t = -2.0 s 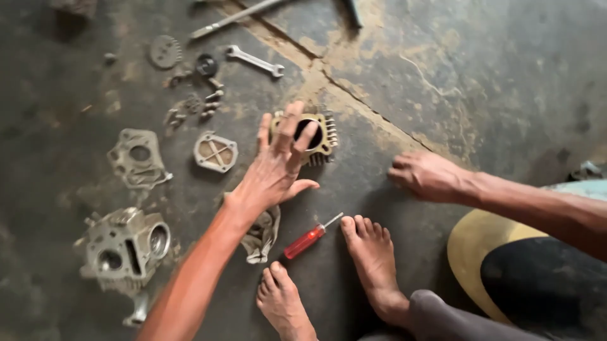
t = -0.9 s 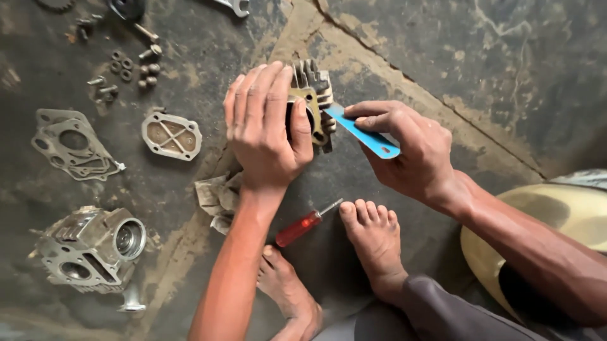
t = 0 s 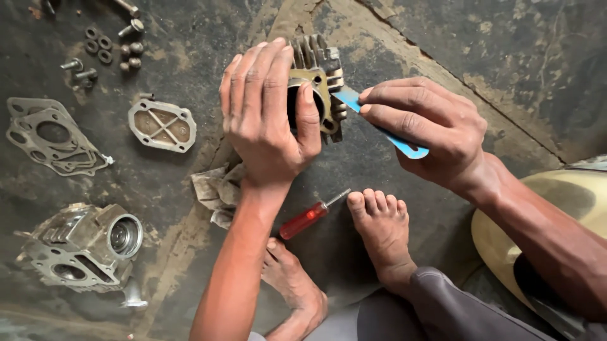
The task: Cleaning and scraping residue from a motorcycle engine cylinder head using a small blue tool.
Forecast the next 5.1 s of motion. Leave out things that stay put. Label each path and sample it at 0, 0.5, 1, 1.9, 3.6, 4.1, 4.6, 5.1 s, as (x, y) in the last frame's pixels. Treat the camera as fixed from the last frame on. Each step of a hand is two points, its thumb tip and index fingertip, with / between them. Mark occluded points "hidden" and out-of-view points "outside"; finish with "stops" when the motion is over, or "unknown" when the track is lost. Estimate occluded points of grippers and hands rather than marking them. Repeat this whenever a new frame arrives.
finned metal engine cylinder: (303, 93) (305, 93) (302, 91) (305, 87) (323, 73) (337, 36) (338, 38) (333, 39)
blue scraper blade: (379, 124) (387, 118) (379, 118) (433, 76) hidden (406, 47) (394, 47) (397, 56)
left hand: (302, 83)/(286, 46) (303, 85)/(288, 49) (303, 82)/(287, 46) (301, 80)/(288, 43) (314, 48)/(307, 33) (328, 28)/(317, 6) stops
right hand: (376, 121)/(369, 106) (381, 110)/(371, 96) (375, 112)/(361, 91) (419, 86)/(411, 76) unknown

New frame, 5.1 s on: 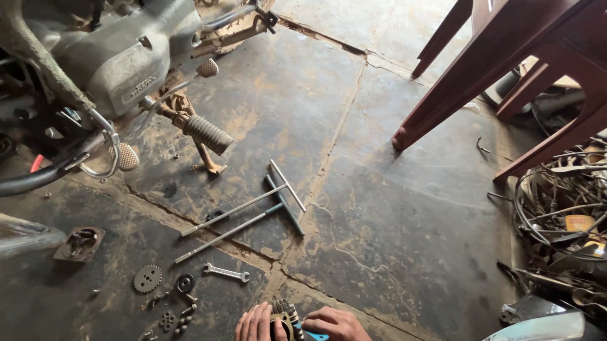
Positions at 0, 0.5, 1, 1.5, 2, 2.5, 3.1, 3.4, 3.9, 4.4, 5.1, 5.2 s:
finned metal engine cylinder: (281, 325) (280, 326) (276, 325) (278, 313) stops
blue scraper blade: (313, 334) (308, 329) (312, 323) (311, 322) (312, 331) (312, 327) (308, 331) (307, 327) (356, 295) (314, 314) (312, 328) (307, 322)
left hand: (276, 318)/(268, 307) (276, 320)/(267, 307) (272, 310)/(264, 296) (274, 306)/(266, 291) (273, 305)/(265, 290) unknown
right hand: (314, 334)/(304, 322) (310, 338)/(298, 326) (315, 328)/(301, 316) (319, 325)/(303, 312) (314, 337)/(304, 319) (310, 332)/(304, 314) (309, 330)/(301, 314) (310, 330)/(301, 312) (338, 294)/(330, 290) (319, 312)/(312, 303) (310, 329)/(305, 312) (307, 326)/(302, 309)

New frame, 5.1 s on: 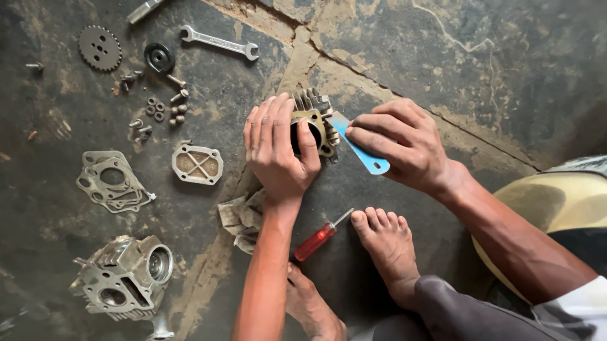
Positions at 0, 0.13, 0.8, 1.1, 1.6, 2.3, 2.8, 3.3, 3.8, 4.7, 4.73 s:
blue scraper blade: (358, 146) (351, 137) (350, 137) (354, 150) (358, 146) (387, 118) (389, 116) (365, 134) (359, 133) (363, 137) (361, 137)
right hand: (355, 145)/(348, 126) (351, 141)/(343, 120) (350, 143)/(346, 123) (353, 150)/(348, 130) (353, 146)/(350, 127) (389, 135)/(376, 119) (389, 116)/(381, 105) (382, 140)/(356, 123) (371, 138)/(347, 116) (367, 145)/(352, 126) (365, 143)/(350, 123)

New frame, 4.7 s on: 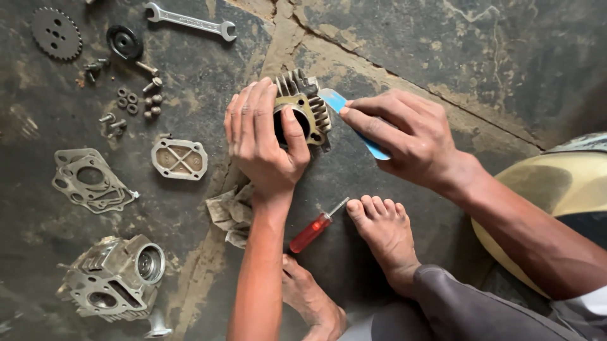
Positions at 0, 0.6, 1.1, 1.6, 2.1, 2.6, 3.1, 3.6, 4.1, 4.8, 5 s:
finned metal engine cylinder: (292, 112) (292, 111) (293, 112) (296, 111) (296, 110) (303, 104) (304, 106) (305, 105) (305, 104) stops
blue scraper blade: (355, 123) (343, 104) (355, 113) (359, 104) (355, 115) (362, 114) (358, 116) (363, 124) (384, 105) (365, 111) (359, 102)
right hand: (360, 129)/(342, 109) (362, 125)/(342, 99) (377, 125)/(345, 103) (373, 119)/(351, 91) (377, 125)/(343, 100) (376, 129)/(351, 102) (370, 131)/(354, 104) (367, 136)/(353, 109) (387, 102)/(371, 84) (378, 121)/(349, 94) (370, 116)/(348, 89)

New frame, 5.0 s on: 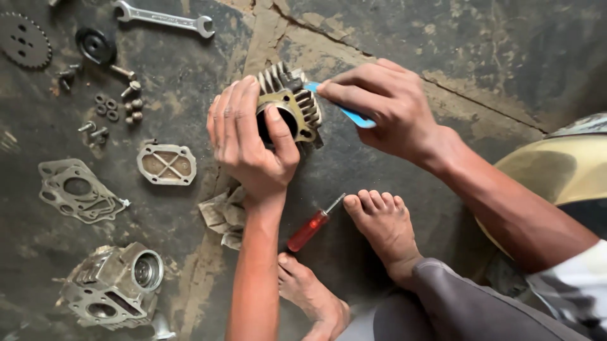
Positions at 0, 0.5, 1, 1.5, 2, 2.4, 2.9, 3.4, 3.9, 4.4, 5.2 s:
finned metal engine cylinder: (281, 106) (280, 108) (277, 108) (277, 108) (278, 106) (277, 104) (282, 103) (287, 108) (292, 105) (265, 87) (244, 83)
blue scraper blade: (340, 104) (335, 101) (347, 111) (344, 116) (365, 103) (364, 103) (340, 95) (342, 94) (338, 70) (328, 76) (345, 63)
left hand: (270, 106)/(254, 80) (268, 107)/(252, 81) (266, 106)/(249, 81) (265, 107)/(250, 83) (266, 105)/(250, 81) (266, 106)/(249, 80) (269, 102)/(254, 76) (273, 102)/(259, 77) (276, 106)/(260, 78) (281, 102)/(246, 75) (275, 96)/(240, 74)
right hand: (353, 117)/(326, 92) (358, 109)/(326, 87) (358, 114)/(338, 97) (356, 116)/(331, 98) (362, 97)/(355, 87) (354, 102)/(342, 93) (355, 108)/(329, 85) (358, 95)/(332, 75) (338, 87)/(326, 76) (332, 75)/(306, 56) (338, 81)/(309, 62)

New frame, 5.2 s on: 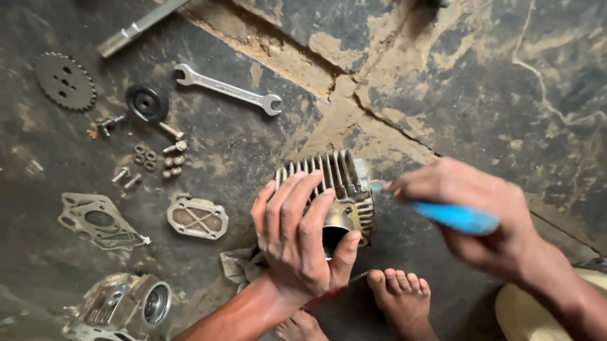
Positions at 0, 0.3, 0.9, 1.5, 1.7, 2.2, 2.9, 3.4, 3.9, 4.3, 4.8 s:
blue scraper blade: (436, 210) (451, 200) (429, 199) (431, 245) (445, 248) (450, 247) (458, 275) (443, 236) (450, 238) (442, 255) (436, 263)
right hand: (419, 218)/(398, 193) (420, 202)/(404, 191) (398, 199)/(382, 184) (395, 228)/(380, 207) (396, 223)/(381, 209) (408, 217)/(388, 206) (397, 251)/(385, 229) (393, 217)/(381, 203) (398, 214)/(388, 201) (398, 229)/(381, 204) (398, 262)/(380, 217)

